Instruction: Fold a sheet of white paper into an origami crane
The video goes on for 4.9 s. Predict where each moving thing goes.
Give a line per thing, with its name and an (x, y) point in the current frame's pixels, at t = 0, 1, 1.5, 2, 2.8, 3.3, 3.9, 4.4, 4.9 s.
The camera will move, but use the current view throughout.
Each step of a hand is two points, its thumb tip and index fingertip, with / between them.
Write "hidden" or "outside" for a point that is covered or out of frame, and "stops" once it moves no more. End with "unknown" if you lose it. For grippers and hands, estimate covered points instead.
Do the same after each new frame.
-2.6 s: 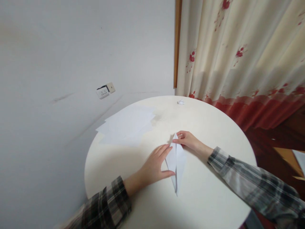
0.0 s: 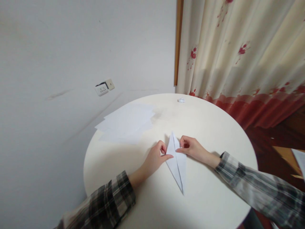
diamond-shaped folded white paper: (176, 161) (176, 160) (176, 161) (180, 167) (182, 163) (177, 160) stops
left hand: (172, 156)/(166, 151) (172, 152)/(170, 149) (173, 155)/(175, 154) (177, 162)/(179, 160) (177, 160)/(179, 151) (171, 155)/(165, 150) (170, 154)/(167, 155) (176, 145)/(174, 144) (177, 136)/(176, 139)
right hand: (176, 151)/(183, 148) (176, 150)/(184, 148) (176, 149)/(181, 146) (174, 142)/(176, 141) (173, 136)/(176, 137) (174, 154)/(173, 142) (174, 155)/(171, 139) (174, 154)/(173, 141) (174, 153)/(174, 142)

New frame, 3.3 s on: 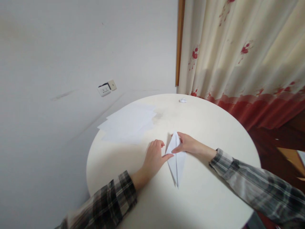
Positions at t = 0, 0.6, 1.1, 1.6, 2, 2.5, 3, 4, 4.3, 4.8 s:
left hand: (170, 154)/(165, 148) (170, 152)/(166, 153) (175, 143)/(173, 143) (176, 134)/(175, 138) (175, 133)/(176, 138) (176, 139)/(172, 143) (174, 137)/(172, 143) (170, 154)/(171, 148) (169, 154)/(169, 145) (169, 154)/(170, 142)
right hand: (173, 153)/(172, 141) (174, 154)/(171, 138) (173, 152)/(172, 140) (173, 152)/(174, 141) (173, 152)/(173, 141) (173, 152)/(173, 141) (173, 152)/(173, 141) (175, 152)/(172, 148) (175, 152)/(170, 150) (175, 153)/(170, 150)

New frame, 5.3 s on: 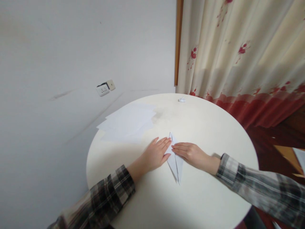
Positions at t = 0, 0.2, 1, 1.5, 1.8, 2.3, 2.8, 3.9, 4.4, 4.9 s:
left hand: (170, 154)/(173, 143) (170, 151)/(173, 140) (169, 145)/(172, 136) (170, 142)/(170, 136) (168, 140)/(169, 133) (169, 147)/(172, 139) (172, 167)/(173, 142) (170, 167)/(177, 160) (172, 173)/(180, 162) (173, 173)/(180, 161)
right hand: (177, 155)/(171, 152) (177, 155)/(171, 152) (178, 154)/(172, 151) (177, 154)/(171, 152) (177, 154)/(171, 152) (177, 156)/(171, 153) (180, 159)/(173, 147) (182, 157)/(186, 157) stops

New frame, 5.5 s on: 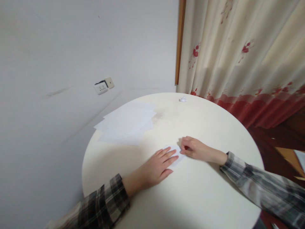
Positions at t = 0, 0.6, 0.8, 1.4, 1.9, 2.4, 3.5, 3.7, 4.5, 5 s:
right hand: (181, 152)/(184, 153) (180, 152)/(184, 154) (180, 152)/(184, 153) (180, 152)/(183, 153) (179, 151)/(183, 153) (179, 151)/(182, 152) (180, 153)/(185, 152) (184, 151)/(190, 151) (187, 150)/(189, 151) (187, 149)/(190, 150)

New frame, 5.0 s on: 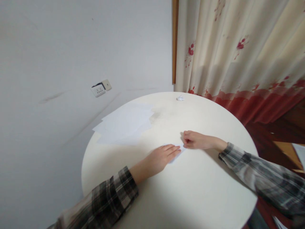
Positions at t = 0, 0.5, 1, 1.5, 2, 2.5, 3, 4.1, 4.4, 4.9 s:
diamond-shaped folded white paper: (173, 153) (172, 153) (173, 153) (175, 156) (174, 154) (171, 152) (170, 153) (173, 156) (171, 152) (187, 168)
left hand: (169, 158)/(182, 152) (169, 157)/(182, 152) (171, 156)/(182, 153) (181, 156)/(187, 151) (179, 159)/(185, 156) (175, 165)/(181, 164) (169, 169)/(177, 169) (174, 177)/(181, 169) (181, 187)/(181, 164) (179, 171)/(184, 163)
right hand: (185, 146)/(188, 147) (185, 145)/(187, 146) (184, 145)/(187, 144) (184, 148)/(187, 143) (184, 148)/(187, 143) (184, 148)/(187, 143) (184, 148)/(187, 143) (190, 149)/(190, 144) (186, 137)/(191, 141) (176, 148)/(175, 142)

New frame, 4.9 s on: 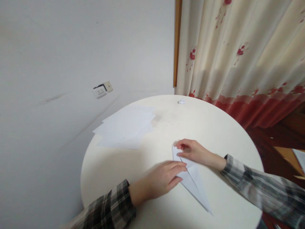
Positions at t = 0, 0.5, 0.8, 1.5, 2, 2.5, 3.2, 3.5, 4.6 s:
diamond-shaped folded white paper: (189, 175) (187, 174) (188, 173) (187, 181) (184, 175) (182, 173) (177, 170) (176, 162) (174, 166)
left hand: (181, 178)/(187, 170) (172, 155)/(169, 150) (177, 153)/(174, 146) (175, 153)/(174, 136) (179, 147)/(175, 146) (176, 143)/(175, 145) (171, 141)/(171, 142) (171, 145)/(174, 144) (174, 146)/(176, 149)
right hand: (178, 155)/(177, 148) (178, 154)/(178, 145) (178, 153)/(177, 143) (176, 149)/(177, 139) (178, 142)/(178, 140) (177, 145)/(181, 150) (176, 147)/(182, 153) (178, 142)/(183, 149) (179, 147)/(186, 152)

